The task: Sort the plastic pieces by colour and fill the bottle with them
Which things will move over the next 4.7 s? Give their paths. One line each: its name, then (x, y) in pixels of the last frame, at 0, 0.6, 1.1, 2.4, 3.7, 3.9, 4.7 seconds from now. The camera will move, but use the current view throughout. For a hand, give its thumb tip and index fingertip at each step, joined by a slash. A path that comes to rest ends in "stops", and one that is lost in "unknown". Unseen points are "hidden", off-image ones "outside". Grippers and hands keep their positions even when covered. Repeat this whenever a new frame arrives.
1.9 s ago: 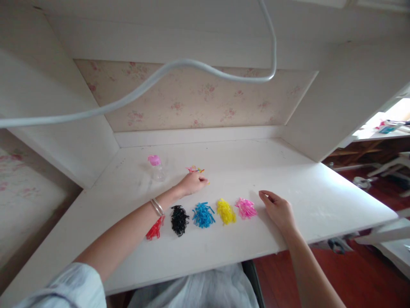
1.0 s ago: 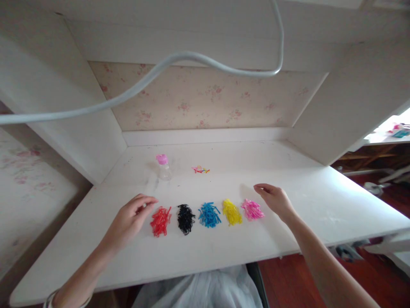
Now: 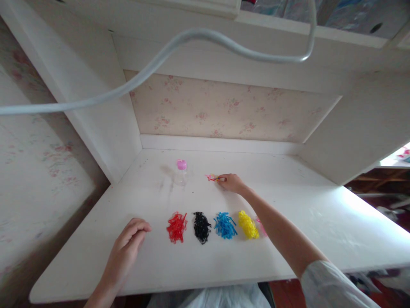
yellow plastic piece: (218, 178) (224, 180) (243, 208) hidden hidden hidden hidden
left hand: (146, 229)/(148, 231) (148, 230)/(152, 231) (151, 225)/(150, 221) (226, 181)/(222, 177) (169, 213)/(169, 212) (148, 222)/(148, 219) (151, 224)/(153, 221)
right hand: (219, 181)/(217, 179) (228, 182)/(227, 185) (247, 208)/(245, 214) (288, 220)/(281, 219) (277, 209)/(272, 210) (243, 194)/(240, 197) (219, 184)/(218, 185)

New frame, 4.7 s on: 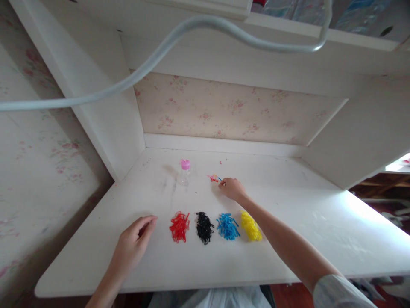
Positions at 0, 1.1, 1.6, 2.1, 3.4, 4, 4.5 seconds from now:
red plastic piece: (220, 162) (208, 163) (187, 214) hidden hidden hidden hidden
red plastic piece: hidden hidden hidden (214, 177) (203, 186) hidden hidden
left hand: (154, 223)/(156, 220) (158, 222)/(161, 219) (158, 223)/(161, 221) (183, 212)/(185, 214) (199, 185)/(198, 187) (174, 223)/(175, 221) (170, 222)/(171, 219)
right hand: (221, 185)/(221, 185) (209, 165)/(209, 168) (193, 212)/(195, 222) (302, 231)/(301, 231) (288, 231)/(283, 231) (231, 187)/(227, 189) (218, 179)/(218, 180)

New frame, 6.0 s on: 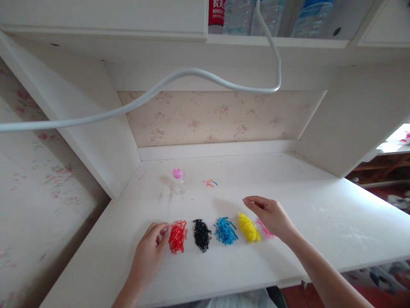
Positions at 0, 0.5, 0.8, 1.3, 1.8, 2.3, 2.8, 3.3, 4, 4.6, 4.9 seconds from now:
pink plastic piece: hidden hidden hidden hidden (207, 183) (207, 183) (207, 183) (210, 184) (233, 192) hidden hidden
left hand: (171, 229)/(172, 227) (212, 197)/(214, 197) (214, 186)/(215, 186) (204, 192)/(204, 194) (177, 227)/(181, 228) (152, 245)/(157, 242) (146, 242)/(150, 240) (147, 241)/(150, 238) (151, 241)/(153, 238) (158, 237)/(159, 235) (194, 218)/(196, 217)

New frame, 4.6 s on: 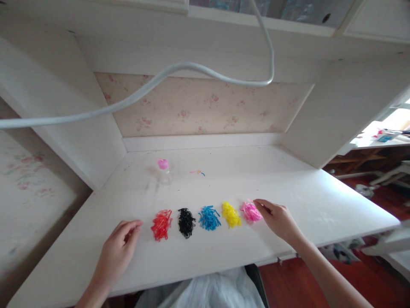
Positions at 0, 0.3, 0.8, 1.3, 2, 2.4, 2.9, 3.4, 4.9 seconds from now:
pink plastic piece: (192, 172) (192, 172) (192, 172) (193, 171) (245, 201) hidden hidden hidden hidden
left hand: (141, 226)/(142, 224) (177, 207)/(180, 207) (195, 178)/(193, 174) (197, 175)/(195, 174) (246, 202)/(246, 204) (188, 192)/(193, 189) (130, 225)/(132, 221) (130, 224)/(132, 220) (180, 205)/(182, 206)
right hand: (258, 205)/(252, 205) (260, 210)/(253, 209) (271, 212)/(267, 209) (273, 210)/(269, 208) (273, 210)/(269, 208) (272, 210)/(269, 208) (230, 188)/(228, 189) (204, 175)/(204, 175) (247, 197)/(243, 199)

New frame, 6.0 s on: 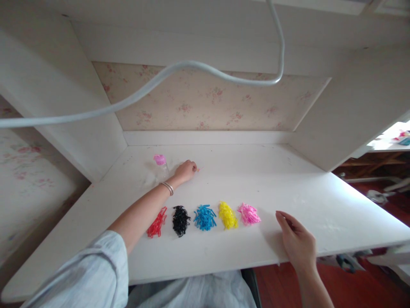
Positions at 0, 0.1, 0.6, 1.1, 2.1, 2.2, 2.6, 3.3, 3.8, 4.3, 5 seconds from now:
yellow plastic piece: (197, 169) (197, 169) (195, 171) (220, 202) hidden hidden hidden hidden hidden hidden hidden
left hand: (197, 170)/(196, 167) (197, 170)/(196, 167) (193, 169)/(195, 170) (219, 201)/(219, 201) (129, 226)/(132, 222) (127, 225)/(130, 220) (127, 224)/(131, 219) (134, 225)/(138, 221) (191, 195)/(193, 199) (203, 171)/(201, 167) (245, 203)/(246, 206)
right hand: (278, 215)/(278, 214) (278, 215)/(277, 215) (276, 215)/(276, 214) (276, 215)/(275, 214) (217, 187)/(214, 189) (205, 182)/(204, 185) (196, 171)/(196, 174) (247, 196)/(243, 198) (265, 205)/(262, 206) (278, 209)/(276, 207) (279, 210)/(276, 208)

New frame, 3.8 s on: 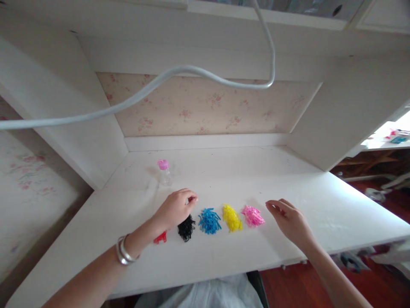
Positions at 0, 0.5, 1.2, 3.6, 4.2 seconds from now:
clear bottle with pink cap: (165, 172) (165, 172) (165, 172) (184, 184) (199, 191)
left hand: (196, 199)/(198, 203) (205, 175)/(203, 171) (249, 205)/(249, 208) (183, 193)/(181, 179) (195, 203)/(191, 189)
right hand: (269, 207)/(265, 208) (281, 210)/(279, 208) (282, 211)/(279, 209) unknown

